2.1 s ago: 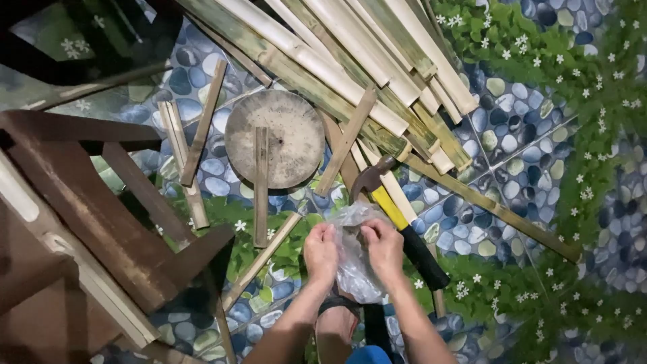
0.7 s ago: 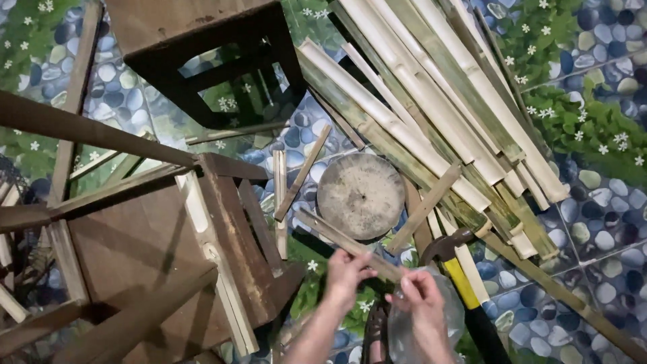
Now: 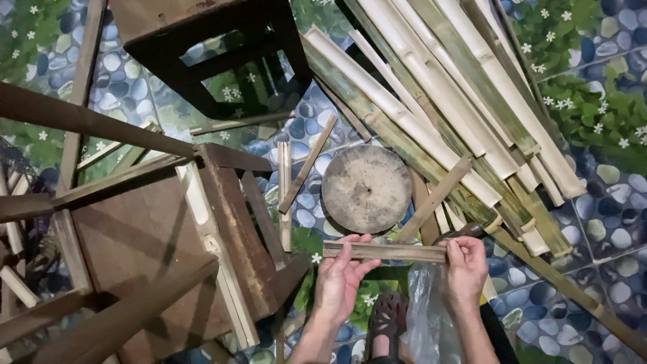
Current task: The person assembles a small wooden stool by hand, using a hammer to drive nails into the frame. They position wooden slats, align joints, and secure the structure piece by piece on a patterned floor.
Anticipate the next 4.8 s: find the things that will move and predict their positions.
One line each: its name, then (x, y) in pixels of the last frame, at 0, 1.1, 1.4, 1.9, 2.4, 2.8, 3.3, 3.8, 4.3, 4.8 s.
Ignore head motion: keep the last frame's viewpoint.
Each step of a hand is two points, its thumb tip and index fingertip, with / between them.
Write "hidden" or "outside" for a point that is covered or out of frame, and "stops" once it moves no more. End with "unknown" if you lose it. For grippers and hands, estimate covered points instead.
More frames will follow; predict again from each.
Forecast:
short bamboo slat: (385, 252) (363, 226) (362, 229) (381, 257) (221, 324) (222, 264) (220, 251) (219, 254) stops
left hand: (346, 245)/(359, 236) (371, 201)/(366, 201) (372, 204)/(364, 195) (375, 259)/(374, 247) (175, 344)/(181, 342) (176, 285)/(187, 280) (183, 267)/(191, 271) (180, 271)/(189, 273) (189, 267)/(194, 271) (178, 274)/(185, 276)
right hand: (453, 245)/(455, 242) (390, 189)/(390, 185) (379, 187)/(381, 188) (418, 233)/(416, 231) unknown

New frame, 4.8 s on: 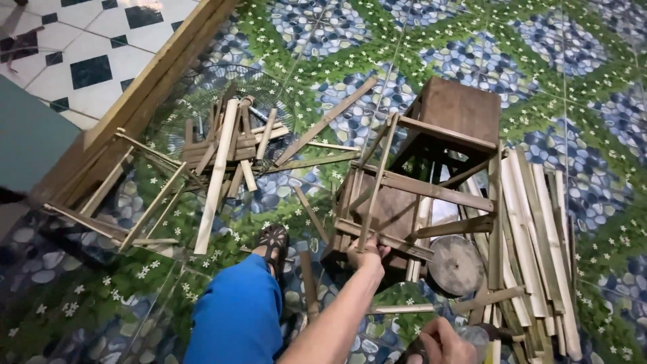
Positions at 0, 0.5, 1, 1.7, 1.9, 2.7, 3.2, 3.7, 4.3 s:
short bamboo slat: (384, 241) (384, 239) (384, 240) (386, 234) (385, 236) (399, 243) (464, 305) (456, 286) (460, 290)
left hand: (371, 234)/(371, 237) (372, 234)/(373, 238) (374, 236)/(370, 240) (373, 238)/(375, 238) (371, 235)/(374, 237) (372, 244)/(382, 243) (457, 310)/(457, 312) (448, 272)/(447, 277) (453, 263)/(459, 262)
right hand: (424, 338)/(426, 341) (418, 336)/(422, 337) (423, 342)/(424, 338) (378, 241)/(378, 237) (354, 220)/(355, 220) (366, 231)/(373, 221) (471, 286)/(472, 288) (461, 261)/(463, 266) (457, 260)/(463, 261)

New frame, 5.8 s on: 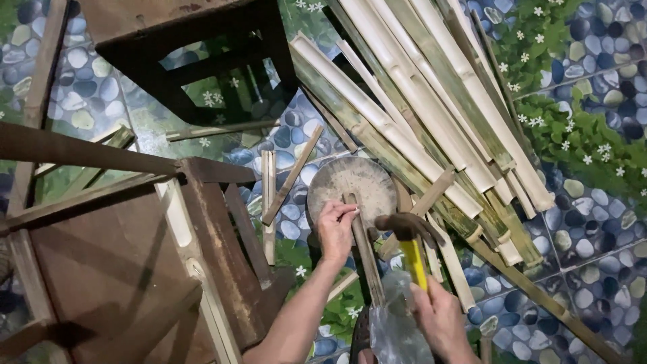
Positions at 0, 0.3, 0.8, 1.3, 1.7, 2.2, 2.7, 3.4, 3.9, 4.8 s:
claw hammer with yellow and black handle: (418, 271) (397, 267) (386, 258) (392, 261) (400, 264) (395, 257) (388, 251) (403, 261) (403, 258) (391, 249)
left hand: (354, 214)/(356, 210) (353, 213)/(355, 211) (348, 212)/(351, 213) (350, 214)/(353, 210) (350, 241)/(340, 234) (364, 263)/(370, 266) (359, 261)/(362, 275) (356, 258)/(360, 273) (356, 257)/(359, 273) (357, 261)/(361, 280)
right hand: (415, 289)/(412, 289) (394, 279)/(393, 288) (384, 271)/(388, 270) (386, 276)/(392, 272) (395, 278)/(397, 273) (392, 274)/(396, 267) (386, 267)/(390, 269) (393, 273)/(390, 278) (396, 271)/(396, 277) (390, 275)/(394, 275)

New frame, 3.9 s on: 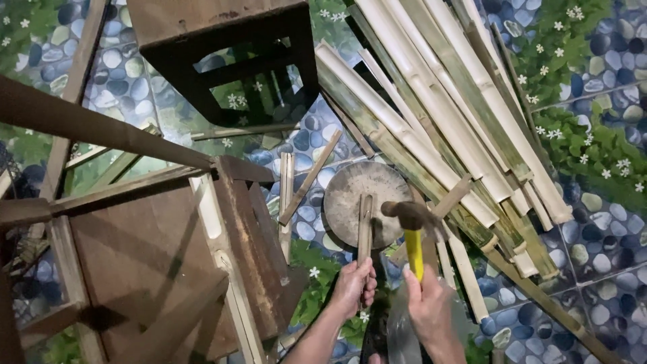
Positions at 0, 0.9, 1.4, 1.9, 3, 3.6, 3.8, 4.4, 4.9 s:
short bamboo slat: (365, 251) (364, 247) (369, 250) (368, 257) (368, 250) (362, 304) outside (198, 337) (221, 280)
claw hammer with yellow and black handle: (416, 262) (403, 252) (419, 270) (403, 269) (420, 273) (438, 322) (432, 330) (412, 357) outside
left hand: (368, 259)/(370, 274) (368, 262)/(371, 282) (372, 267)/(374, 282) (370, 267)/(373, 281) (372, 268)/(375, 280) (350, 347)/(358, 340) outside (154, 323)/(165, 302) (145, 294)/(152, 282)
right hand: (408, 274)/(407, 280) (401, 279)/(406, 279) (408, 286)/(415, 282) (401, 284)/(407, 276) (414, 292)/(422, 298) (442, 324)/(456, 308) outside/(425, 363) (260, 343)/(278, 325) (289, 263)/(307, 249)

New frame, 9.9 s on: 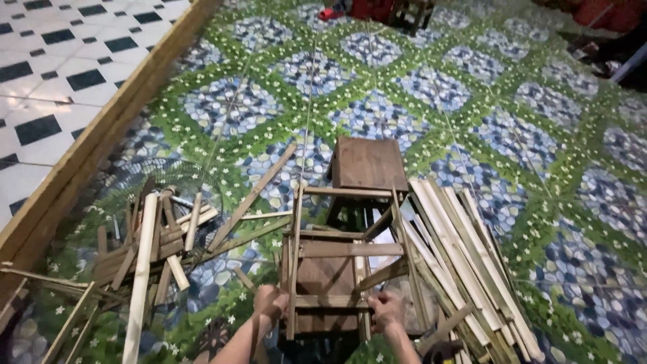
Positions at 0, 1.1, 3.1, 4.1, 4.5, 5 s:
claw hammer with yellow and black handle: (443, 356) (443, 356) outside (388, 351) (388, 351) (397, 357)
left hand: (286, 295)/(284, 305) (285, 285)/(282, 287) (286, 297)/(286, 296) (287, 292)/(291, 301) stops
right hand: (371, 298)/(373, 299) (370, 288)/(376, 289) outside outside/(399, 349) outside/(392, 358) outside

